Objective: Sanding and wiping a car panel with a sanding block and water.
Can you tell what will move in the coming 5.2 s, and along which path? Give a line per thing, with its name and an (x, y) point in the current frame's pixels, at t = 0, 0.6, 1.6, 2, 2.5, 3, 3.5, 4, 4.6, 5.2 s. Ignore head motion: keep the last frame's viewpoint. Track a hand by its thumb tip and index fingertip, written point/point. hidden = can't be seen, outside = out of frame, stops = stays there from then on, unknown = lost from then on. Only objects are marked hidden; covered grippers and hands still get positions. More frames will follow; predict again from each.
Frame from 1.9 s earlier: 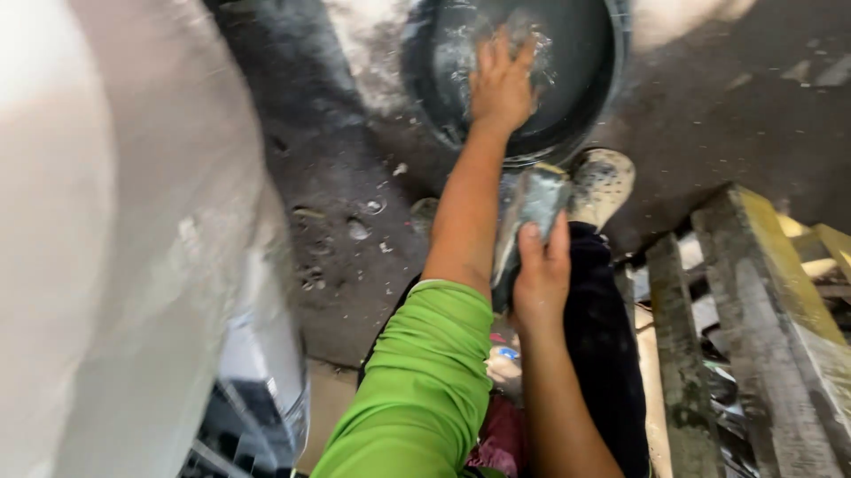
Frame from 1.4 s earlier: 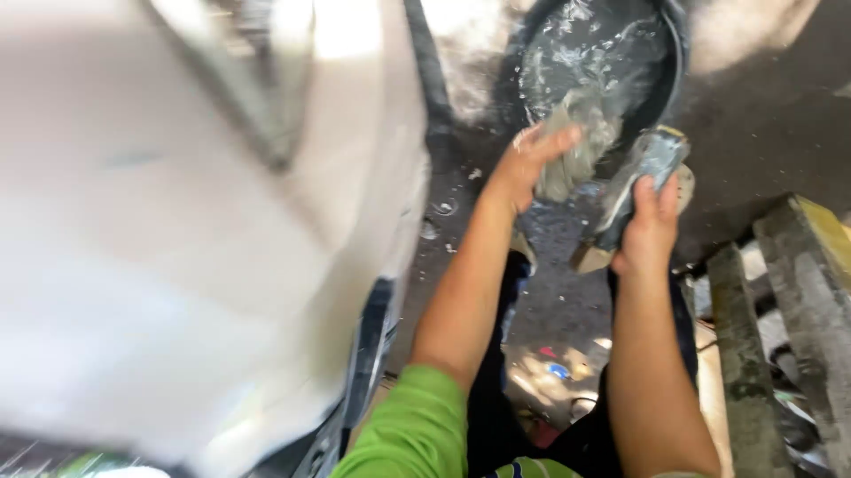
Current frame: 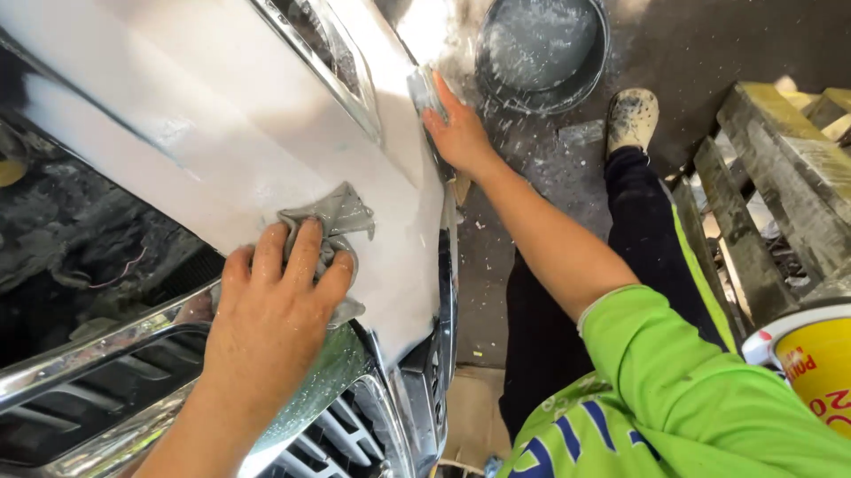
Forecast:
gray cloth rag: (323, 239) (326, 225) (342, 224) (344, 208) (349, 231) (337, 218) (332, 214) (331, 223) (333, 207) (335, 210)
sanding block with sandpaper: (428, 101) (444, 198) (446, 179) (452, 192) (439, 129) (433, 69) (423, 50) (430, 107) (441, 144) (437, 66)
left hand: (318, 298)/(341, 254) (319, 283)/(340, 238) (323, 285)/(354, 241) (318, 279)/(356, 232) (323, 274)/(356, 226) (325, 274)/(347, 234) (327, 267)/(344, 233) (322, 274)/(341, 236) (322, 264)/(342, 227) (317, 271)/(342, 235)
right hand: (431, 134)/(442, 90) (444, 220)/(457, 170) (437, 201)/(457, 154) (445, 218)/(470, 172) (437, 150)/(453, 101) (431, 103)/(439, 56) (422, 81)/(435, 37) (430, 117)/(445, 68) (435, 165)/(451, 110) (432, 96)/(448, 52)

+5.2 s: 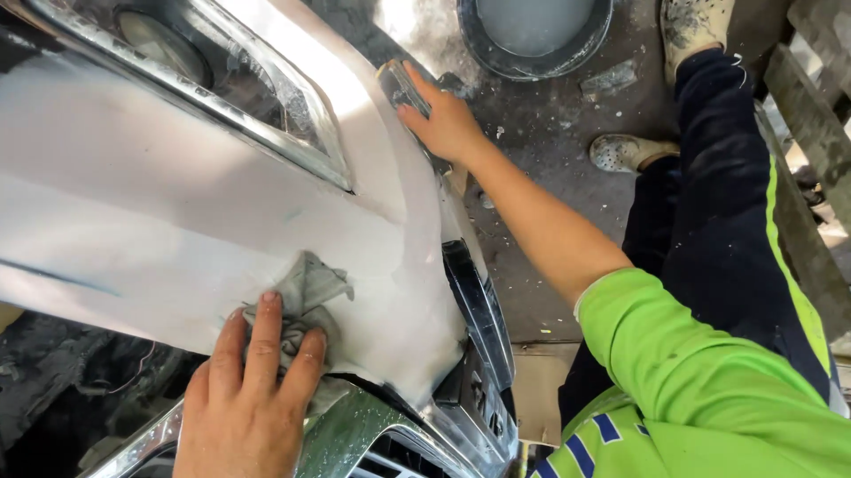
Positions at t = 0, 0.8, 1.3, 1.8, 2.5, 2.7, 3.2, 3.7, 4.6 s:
sanding block with sandpaper: (404, 93) (433, 232) (413, 135) (386, 76) (421, 170) (359, 44) (334, 24) (334, 25) (330, 19)
left hand: (294, 379)/(315, 331) (289, 389)/(315, 333) (289, 384)/(315, 331) (299, 377)/(319, 328) (296, 355)/(304, 322) (306, 362)/(313, 326) (317, 364)/(318, 337) (314, 347)/(314, 335) (313, 366)/(307, 338)
right hand: (406, 127)/(412, 73) (433, 257)/(443, 206) (412, 157)/(416, 102) (388, 97)/(390, 44) (417, 190)/(410, 124) (367, 68)/(361, 12) (363, 53)/outside (355, 46)/outside (333, 35)/(331, 4)

